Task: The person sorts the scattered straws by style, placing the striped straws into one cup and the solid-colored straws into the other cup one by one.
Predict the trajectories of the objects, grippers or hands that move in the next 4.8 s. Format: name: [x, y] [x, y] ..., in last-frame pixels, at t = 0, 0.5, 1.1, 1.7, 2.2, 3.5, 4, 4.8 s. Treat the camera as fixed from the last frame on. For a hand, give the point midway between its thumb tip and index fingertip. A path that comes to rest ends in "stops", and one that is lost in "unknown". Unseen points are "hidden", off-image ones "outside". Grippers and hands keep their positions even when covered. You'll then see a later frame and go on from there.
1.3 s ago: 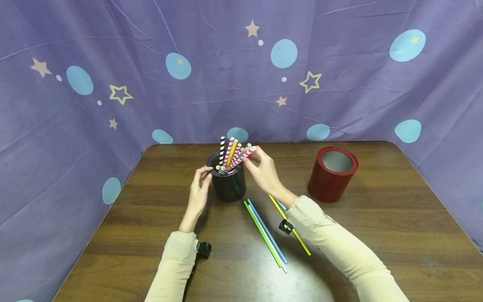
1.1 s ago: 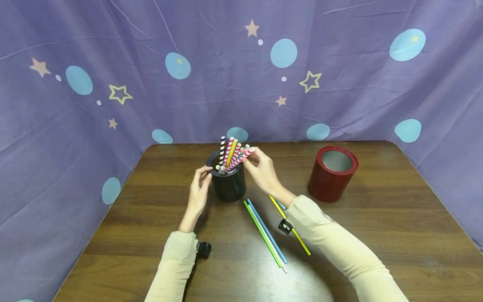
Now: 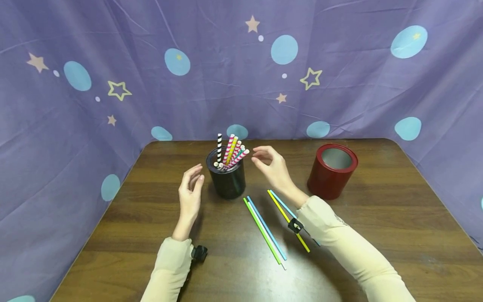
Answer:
left hand: [196, 172] [208, 181] [236, 195] [250, 211] [252, 220] [253, 227] stops
right hand: [248, 154] [271, 156] [307, 160] [337, 165] [344, 169] [344, 172] stops

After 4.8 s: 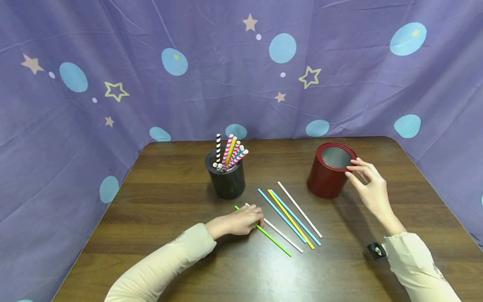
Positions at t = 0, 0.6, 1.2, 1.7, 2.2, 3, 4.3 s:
green straw: [263, 231] [263, 231] [262, 229] [275, 214] [282, 188] [294, 162] [320, 141]
left hand: [251, 227] [251, 227] [252, 226] [258, 213] [267, 194] [288, 169] [320, 145]

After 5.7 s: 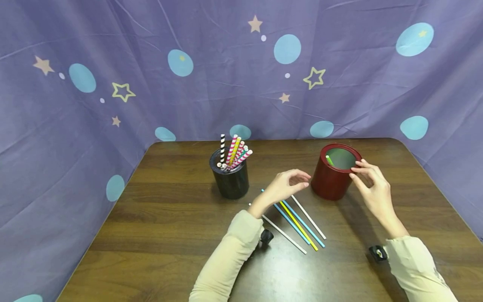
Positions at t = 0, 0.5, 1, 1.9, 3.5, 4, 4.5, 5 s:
white straw: [278, 229] [278, 229] [278, 229] [278, 229] [278, 229] [282, 223] [287, 217] [294, 208]
left hand: [303, 181] [294, 194] [283, 205] [269, 222] [269, 228] [271, 223] [275, 215] [280, 208]

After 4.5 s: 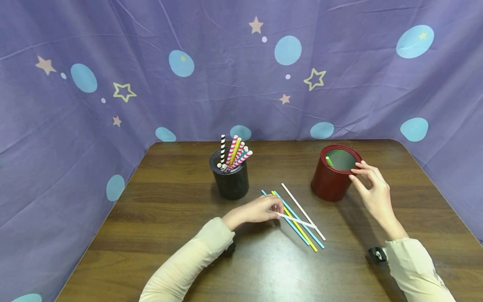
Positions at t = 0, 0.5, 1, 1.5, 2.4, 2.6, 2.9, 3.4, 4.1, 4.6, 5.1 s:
white straw: [287, 217] [294, 208] [294, 190] [297, 172] [305, 148] [306, 146] [312, 144] [319, 144] [321, 156] [327, 157] [327, 157]
left hand: [275, 216] [279, 208] [285, 195] [293, 177] [303, 151] [305, 149] [310, 147] [315, 147] [317, 153] [310, 163] [306, 177]

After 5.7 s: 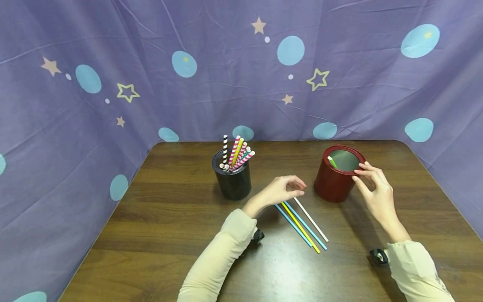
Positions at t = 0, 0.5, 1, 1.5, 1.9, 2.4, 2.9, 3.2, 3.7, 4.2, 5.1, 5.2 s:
light blue straw: [288, 218] [288, 218] [288, 218] [288, 218] [288, 218] [287, 218] [286, 219] [287, 220] [286, 220] [288, 218] [302, 209] [304, 207]
left hand: [298, 190] [289, 196] [283, 206] [281, 212] [280, 215] [280, 217] [279, 218] [279, 219] [279, 219] [280, 217] [288, 206] [289, 203]

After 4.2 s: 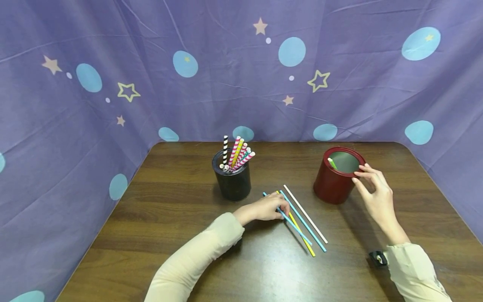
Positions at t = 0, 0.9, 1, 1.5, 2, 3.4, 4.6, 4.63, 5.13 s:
light blue straw: [288, 219] [301, 210] [304, 209] [308, 191] [311, 168] [318, 149] [323, 153] [323, 154] [331, 163]
left hand: [280, 218] [288, 207] [289, 205] [296, 191] [300, 175] [317, 152] [322, 155] [323, 156] [323, 160]

